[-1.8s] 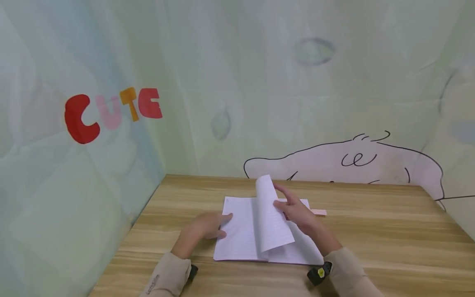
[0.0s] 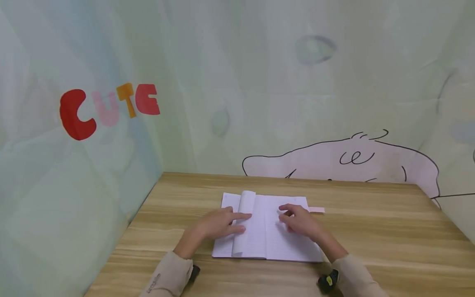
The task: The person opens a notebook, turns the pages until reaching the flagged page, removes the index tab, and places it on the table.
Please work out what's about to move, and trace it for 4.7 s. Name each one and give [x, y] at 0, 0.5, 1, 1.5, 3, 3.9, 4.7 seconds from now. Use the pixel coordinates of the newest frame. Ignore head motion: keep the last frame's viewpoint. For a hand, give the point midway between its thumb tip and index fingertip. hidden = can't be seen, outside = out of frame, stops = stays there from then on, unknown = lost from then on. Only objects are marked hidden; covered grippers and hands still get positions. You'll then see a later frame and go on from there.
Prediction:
left hand: [239, 221] [238, 222] [236, 225] [230, 219] [223, 226] stops
right hand: [269, 213] [292, 220] [292, 221] [292, 223] [295, 209] [286, 197] [257, 196]

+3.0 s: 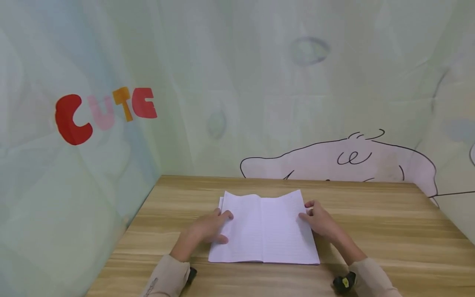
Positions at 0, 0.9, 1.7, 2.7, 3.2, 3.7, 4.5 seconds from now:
left hand: [222, 228] [220, 228] [218, 228] [238, 220] [229, 220] [223, 220] [221, 224]
right hand: [293, 210] [284, 198] [254, 198] [230, 218] [242, 220] [280, 208] [290, 208]

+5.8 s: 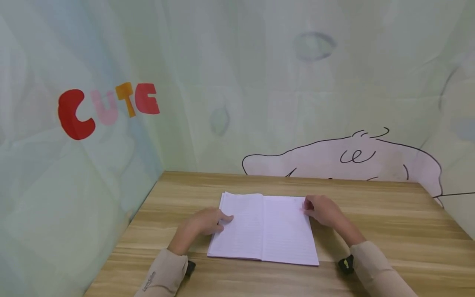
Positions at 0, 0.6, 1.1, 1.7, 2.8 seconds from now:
pink index tab: [305, 210] [320, 223] [327, 228] stops
right hand: [295, 210] [309, 219] [315, 226] stops

